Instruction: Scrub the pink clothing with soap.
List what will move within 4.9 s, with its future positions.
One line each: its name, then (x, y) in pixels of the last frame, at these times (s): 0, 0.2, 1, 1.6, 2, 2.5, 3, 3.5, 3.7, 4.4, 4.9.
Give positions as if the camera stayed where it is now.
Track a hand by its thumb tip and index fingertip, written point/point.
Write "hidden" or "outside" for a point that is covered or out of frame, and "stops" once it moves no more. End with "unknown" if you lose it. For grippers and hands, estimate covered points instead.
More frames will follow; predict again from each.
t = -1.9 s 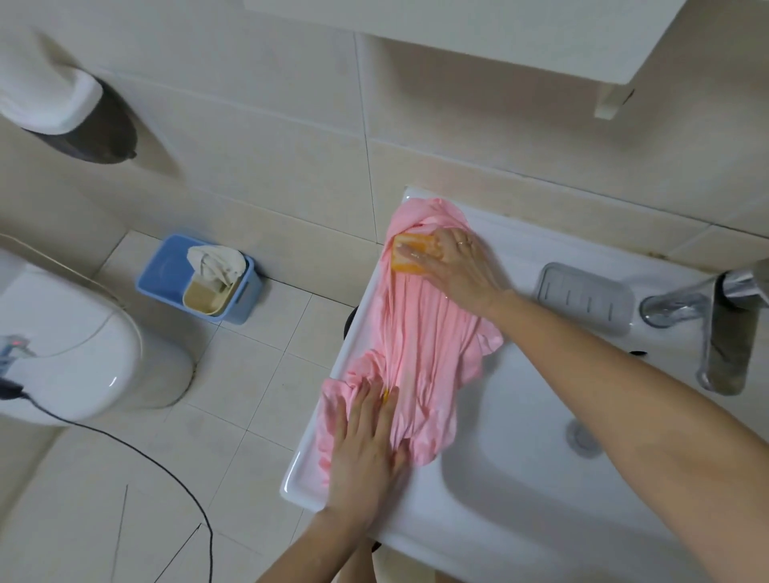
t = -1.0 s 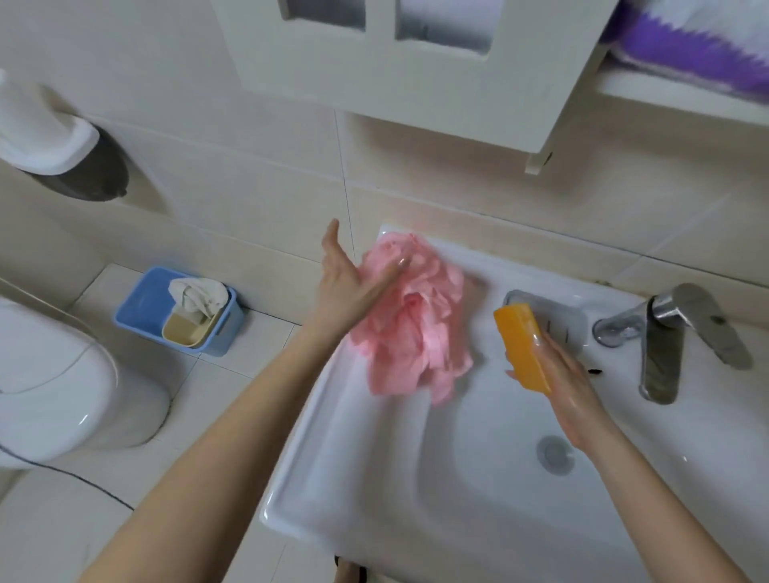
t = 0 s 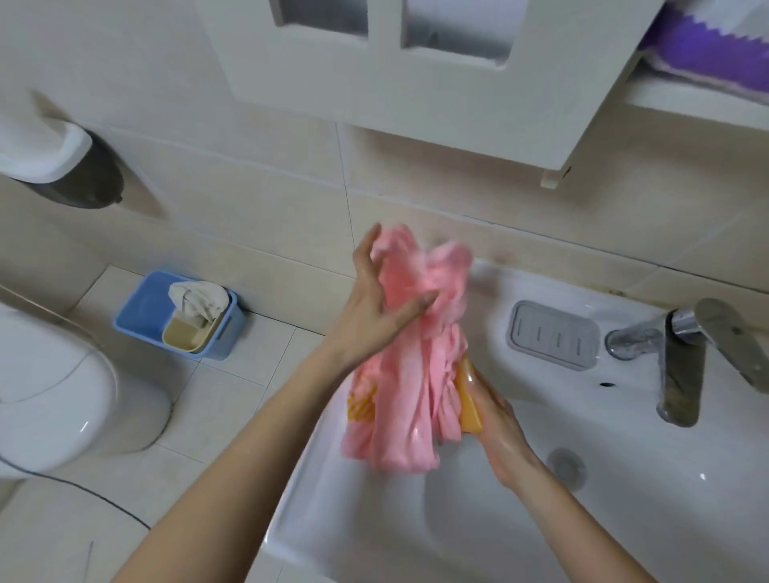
pink garment: (408, 351) (421, 353) (402, 374) (404, 347) (402, 367) (407, 362) (410, 368) (377, 390) (366, 388) (400, 373) (403, 391)
orange soap bar: (467, 397) (497, 383) (404, 304) (377, 354) (420, 275) (552, 315) (554, 333) stops
left hand: (425, 291)/(384, 235) (414, 348)/(363, 316) (377, 441)/(356, 405) (365, 439)/(351, 431) (365, 448)/(355, 445) (439, 461)/(440, 405) (377, 378)/(387, 366) (379, 457)/(363, 417) (380, 446)/(336, 385) (371, 448)/(371, 407) (380, 451)/(372, 407)
right hand: (458, 368)/(446, 359) (503, 365)/(498, 346) (402, 319)/(393, 293) (389, 369)/(367, 340) (419, 286)/(413, 257) (549, 332)/(545, 295) (436, 424)/(476, 375) (413, 380)/(416, 388) (364, 442)/(373, 453) (429, 315)/(450, 306) (377, 334)/(378, 299)

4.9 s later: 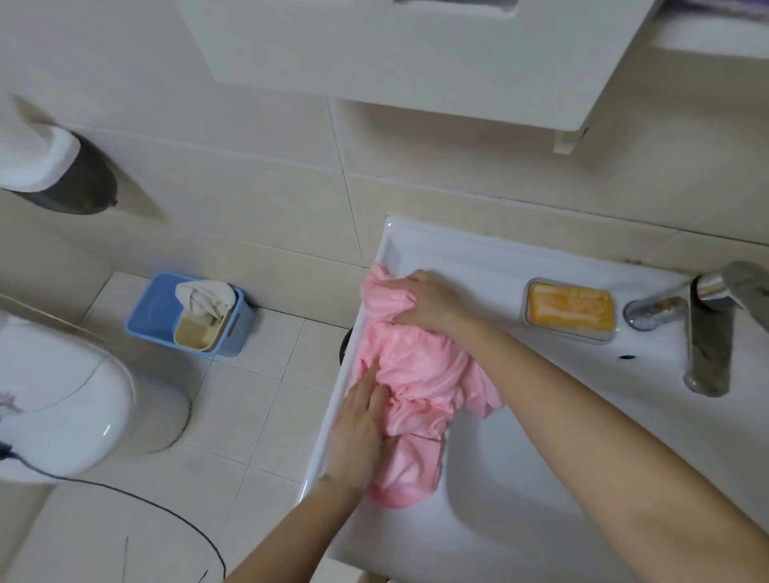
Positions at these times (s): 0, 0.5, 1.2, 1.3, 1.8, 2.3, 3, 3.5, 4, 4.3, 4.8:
pink garment: (417, 379) (412, 377) (410, 393) (413, 374) (420, 361) (418, 362) (410, 377) (403, 410) (419, 395) (414, 400) (421, 388)
left hand: (398, 440)/(387, 396) (383, 423)/(379, 392) (378, 401)/(380, 387) (386, 417)/(381, 387) (387, 432)/(383, 386) (409, 394)/(356, 332) (429, 410)/(384, 352) (400, 417)/(389, 371) (395, 426)/(385, 373) (395, 398)/(391, 368) (396, 411)/(393, 373)
right hand: (387, 322)/(386, 286) (398, 291)/(412, 287) (397, 338)/(398, 339) (406, 288)/(418, 289) (391, 286)/(415, 265) (430, 332)/(429, 319) (374, 334)/(420, 269) (398, 377)/(405, 350) (404, 333)/(405, 334) (383, 391)/(394, 379) (397, 331)/(389, 332)

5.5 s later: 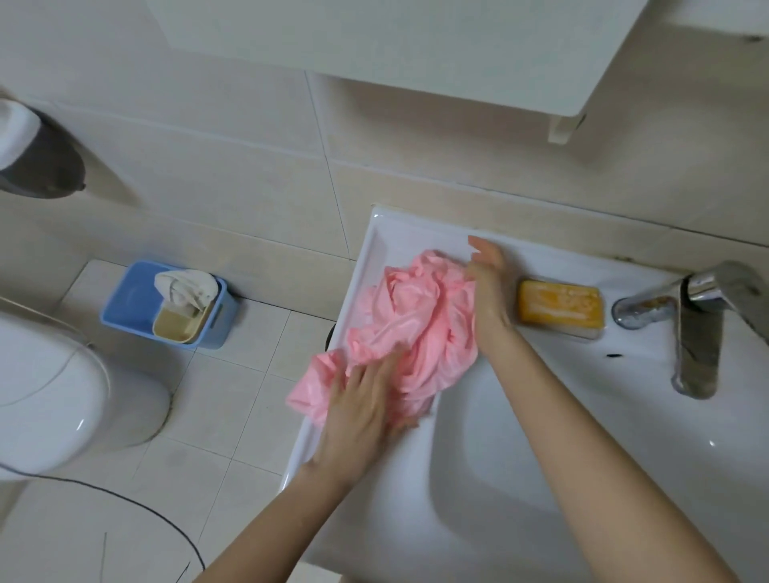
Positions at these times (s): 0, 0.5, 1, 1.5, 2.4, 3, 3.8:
pink garment: (406, 334) (394, 366) (390, 367) (397, 379) (403, 377) (397, 337) (390, 344)
left hand: (415, 409)/(390, 347) (397, 446)/(372, 382) (380, 445)/(367, 378) (382, 400)/(372, 388) (387, 402)/(375, 378) (370, 421)/(389, 366) (394, 412)/(366, 372)
right hand: (456, 268)/(462, 236) (386, 311)/(390, 276) (405, 347)/(390, 311) (370, 388)/(381, 360) (396, 376)/(398, 346) (426, 280)/(448, 252) (388, 305)/(402, 273)

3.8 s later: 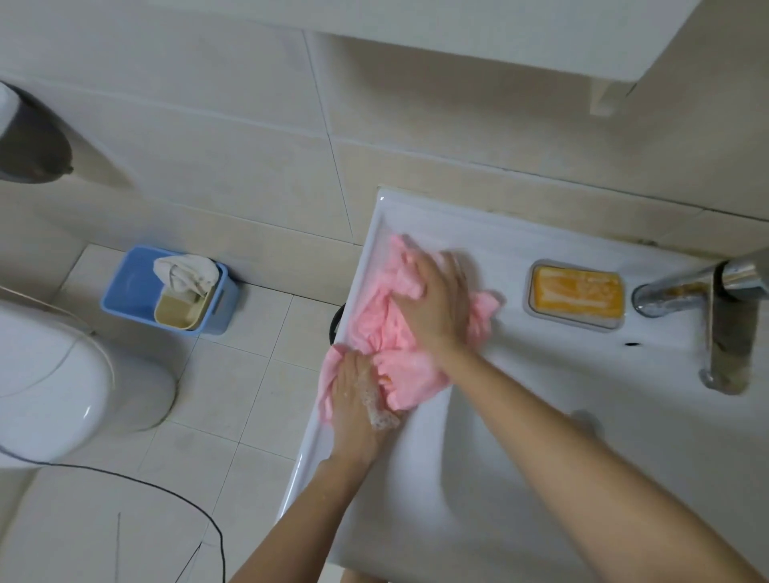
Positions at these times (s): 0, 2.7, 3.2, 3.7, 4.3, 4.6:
pink garment: (399, 334) (455, 349) (415, 330) (415, 327) (417, 343) (420, 329)
left hand: (404, 404)/(374, 363) (438, 403)/(392, 297) (453, 411)/(389, 350) (417, 384)/(383, 351) unknown

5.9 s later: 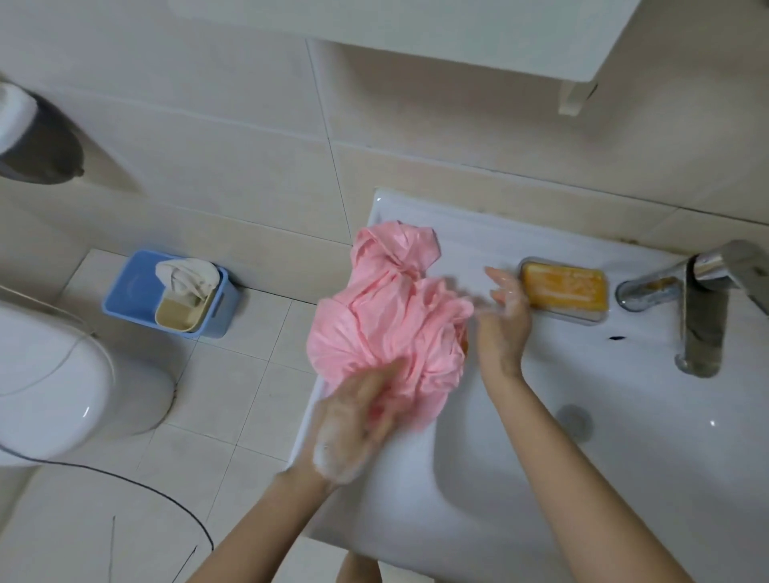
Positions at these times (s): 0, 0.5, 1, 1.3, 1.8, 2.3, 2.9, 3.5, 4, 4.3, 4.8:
pink garment: (390, 325) (386, 320) (412, 331) (413, 340) (397, 340) (399, 352) (385, 375) (395, 378) (395, 364) stops
left hand: (399, 412)/(406, 372) (369, 322)/(346, 313) (432, 335)/(440, 304) (416, 331)/(424, 306) (382, 386)/(369, 368) (385, 352)/(378, 331) (377, 383)/(373, 351) (393, 395)/(375, 360) (397, 399)/(369, 363) (373, 418)/(373, 354) (387, 405)/(376, 367)
right hand: (478, 307)/(486, 267) (392, 329)/(429, 286) (402, 372)/(414, 346) (465, 312)/(492, 289) (343, 369)/(335, 333) (396, 280)/(389, 265) (401, 332)/(404, 310) (370, 360)/(377, 341) (377, 298)/(389, 278) (376, 345)/(375, 335) (363, 319)/(381, 300)

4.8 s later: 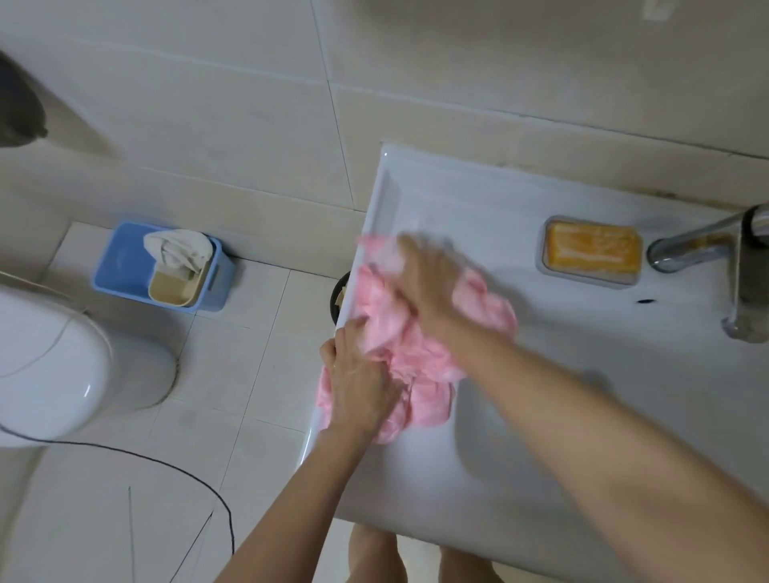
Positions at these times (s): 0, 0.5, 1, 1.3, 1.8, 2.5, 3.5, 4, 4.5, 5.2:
pink garment: (411, 339) (411, 330) (417, 319) (412, 312) (424, 330) (402, 325) (416, 347) (418, 348) (416, 326) (422, 312)
left hand: (402, 380)/(390, 341) (382, 402)/(365, 359) (403, 403)/(375, 366) (406, 355)/(384, 354) (422, 306)/(366, 242) (472, 371)/(394, 296) (395, 350)/(382, 323) (392, 370)/(375, 325) (412, 364)/(379, 344) (417, 338)/(382, 338)
right hand: (375, 290)/(393, 269) (406, 229)/(414, 219) (405, 198)/(411, 203) (437, 396)/(421, 285) (426, 299)/(414, 299) (426, 240)/(422, 264) (416, 311)/(422, 282) (391, 325)/(396, 305) (396, 263)/(401, 249) (430, 238)/(483, 180)

